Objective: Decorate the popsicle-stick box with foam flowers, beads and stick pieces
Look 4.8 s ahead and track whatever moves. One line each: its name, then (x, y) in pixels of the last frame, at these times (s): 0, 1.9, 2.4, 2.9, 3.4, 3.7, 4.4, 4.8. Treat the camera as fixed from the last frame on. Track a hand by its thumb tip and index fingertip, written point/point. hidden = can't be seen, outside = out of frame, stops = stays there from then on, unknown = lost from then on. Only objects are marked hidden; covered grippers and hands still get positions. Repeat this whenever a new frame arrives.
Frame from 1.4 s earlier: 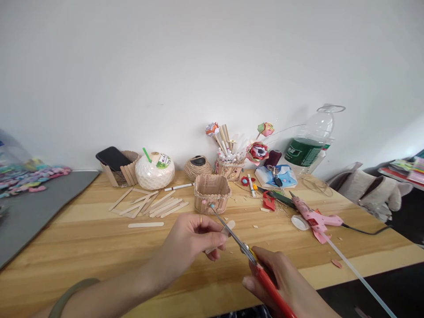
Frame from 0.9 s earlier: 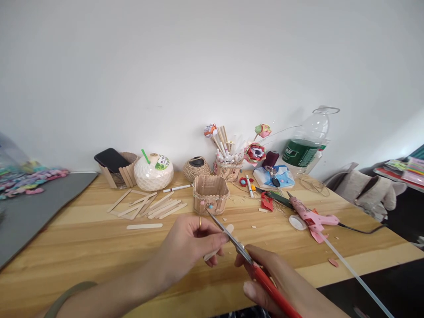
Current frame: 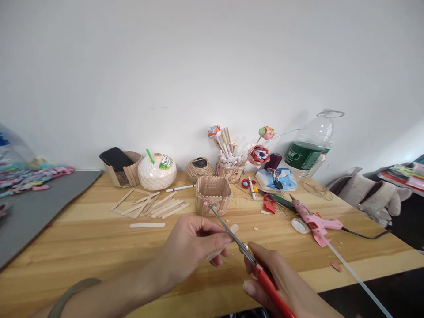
red and yellow scissors: (256, 266) (267, 257) (265, 252) (264, 247) (262, 242) (268, 238) (266, 233) (267, 234)
small rounded stick piece: hidden (170, 219) (171, 218) (203, 220) (231, 244) (232, 240) stops
left hand: (233, 236)/(233, 246) (169, 202)/(175, 203) (168, 216)/(173, 221) (202, 218)/(204, 220) (229, 242)/(230, 242) (229, 233)/(231, 237) (233, 241)/(231, 242) (234, 239)/(231, 241)
right hand: (232, 277)/(252, 278) (263, 257)/(272, 288) unknown

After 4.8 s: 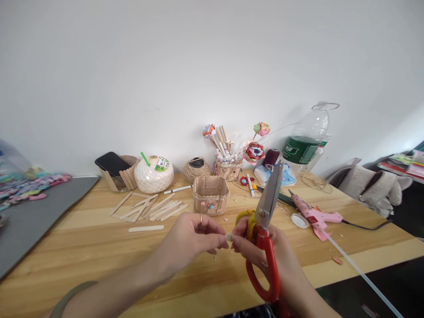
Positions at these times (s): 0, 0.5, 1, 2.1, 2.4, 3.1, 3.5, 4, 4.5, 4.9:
red and yellow scissors: (262, 232) (258, 235) (243, 257) (241, 253) (241, 253) (240, 254) (244, 253) (240, 253) (235, 253) (234, 253)
small rounded stick piece: (229, 237) (223, 226) (216, 214) (213, 215) (212, 215) (212, 215) (215, 214) (209, 215) stops
left hand: (230, 239)/(227, 241) (222, 224)/(221, 228) (215, 213)/(214, 216) (214, 213)/(213, 217) (213, 212)/(212, 216) (212, 214)/(211, 218) (214, 214)/(214, 220) (208, 213)/(208, 226) (207, 215)/(207, 228) (205, 218)/(205, 229)
right hand: (223, 237)/(239, 241) (233, 237)/(236, 242) (226, 283)/(222, 254) (228, 274)/(230, 262) (224, 273)/(236, 268) (222, 271)/(241, 271) (222, 271)/(241, 267) (217, 272)/(235, 267) (218, 271)/(228, 266) (213, 271)/(235, 270)

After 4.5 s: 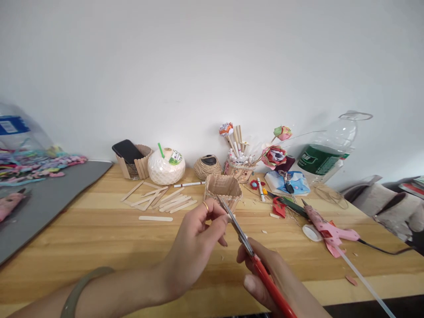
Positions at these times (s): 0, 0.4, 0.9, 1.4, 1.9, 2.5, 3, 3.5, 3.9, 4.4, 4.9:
red and yellow scissors: (254, 258) (253, 258) (252, 257) (252, 257) (252, 256) (254, 257) (291, 249) (288, 242) (286, 241) stops
small rounded stick piece: (229, 218) (229, 218) (229, 217) (229, 216) (229, 216) (230, 218) (238, 220) (240, 226) (220, 254) stops
left hand: (227, 215)/(227, 228) (225, 218)/(226, 229) (226, 217)/(225, 227) (225, 216)/(226, 226) (226, 217)/(227, 227) (229, 216)/(229, 228) (237, 220)/(238, 227) (240, 228)/(240, 231) (216, 253)/(218, 261) (209, 242)/(213, 247) (214, 251)/(216, 257)
right hand: (241, 275)/(243, 270) (236, 274)/(250, 275) (232, 273)/(251, 275) (228, 267)/(253, 274) (235, 267)/(248, 273) (228, 264)/(253, 274) (275, 251)/(291, 262) (281, 241)/(289, 243) (282, 241)/(297, 247) (282, 243)/(293, 249) unknown

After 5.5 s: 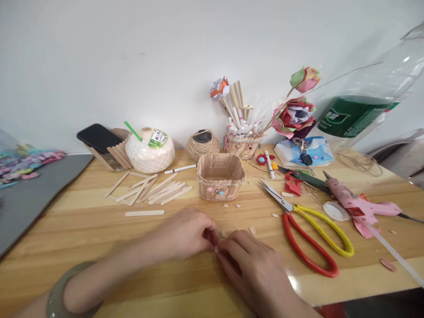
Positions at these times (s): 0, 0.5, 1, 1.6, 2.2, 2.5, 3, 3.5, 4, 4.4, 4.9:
popsicle-stick box with beads: (221, 177) (221, 177) (221, 177) (221, 177) (221, 177) (221, 177) (221, 177) (227, 180) (222, 183) (229, 198) (235, 219)
left hand: (208, 243)/(216, 248) (209, 243)/(217, 246) (208, 241)/(219, 247) (210, 227)/(216, 231) (205, 208)/(205, 214) (200, 184)/(197, 192) (202, 193)/(217, 175) (238, 182)/(238, 182) (244, 170)/(227, 179) (256, 176)/(238, 188) (275, 192)/(244, 208)
right hand: (224, 250)/(219, 256) (226, 248)/(220, 255) (226, 250)/(221, 257) (235, 253)/(225, 255) (266, 238)/(262, 244) (310, 192)/(298, 186) (369, 227)/(358, 215) (365, 240)/(347, 224) (358, 248)/(336, 234) (300, 238)/(291, 222) (260, 240)/(277, 197)

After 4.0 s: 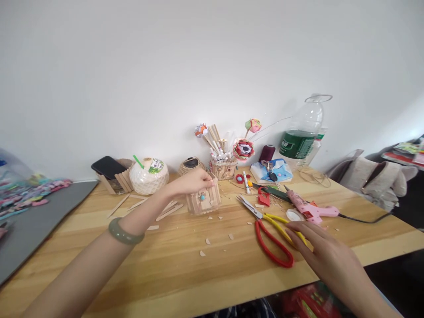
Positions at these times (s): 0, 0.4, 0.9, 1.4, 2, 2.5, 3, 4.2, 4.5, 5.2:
popsicle-stick box with beads: (203, 196) (206, 205) (209, 217) (210, 205) (207, 211) (207, 211) (209, 213) (196, 197) stops
small rounded stick piece: (202, 254) (202, 254) (202, 254) (202, 254) (202, 254) (202, 254) (202, 254) (202, 254) (201, 252) (201, 215)
left hand: (217, 185)/(205, 192) (220, 187)/(210, 196) (227, 194)/(213, 208) (219, 200)/(215, 204) (217, 197)/(210, 201) (217, 194)/(216, 199) (212, 199)/(218, 192) (191, 190)/(199, 181) (195, 191)/(203, 182) (194, 188)/(191, 198)
right hand: (290, 233)/(285, 228) (257, 231)/(253, 222) (230, 237)/(234, 200) (232, 229)/(237, 197) (222, 237)/(224, 202) (213, 242)/(223, 202) (208, 238)/(225, 202) (211, 253)/(209, 251) (205, 251)/(204, 256) (204, 215)/(201, 218)

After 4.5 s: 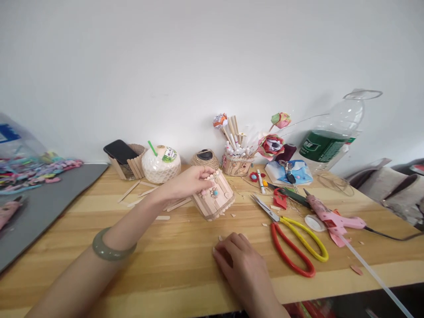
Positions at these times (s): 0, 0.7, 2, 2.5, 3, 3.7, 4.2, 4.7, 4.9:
small rounded stick piece: (214, 249) (218, 213) (213, 201) (212, 201) (213, 199) (215, 200) hidden hidden hidden
left hand: (215, 186)/(221, 178) (214, 183)/(209, 193) (215, 199)/(218, 194) (211, 202)/(226, 189) (215, 199)/(222, 187) (215, 200)/(223, 183) stops
right hand: (219, 250)/(218, 255) (224, 214)/(220, 216) (216, 203)/(215, 206) (217, 203)/(214, 205) (218, 204)/(215, 206) (219, 204)/(217, 207) (238, 209)/(235, 212) (222, 236)/(222, 242) (225, 236)/(223, 248)

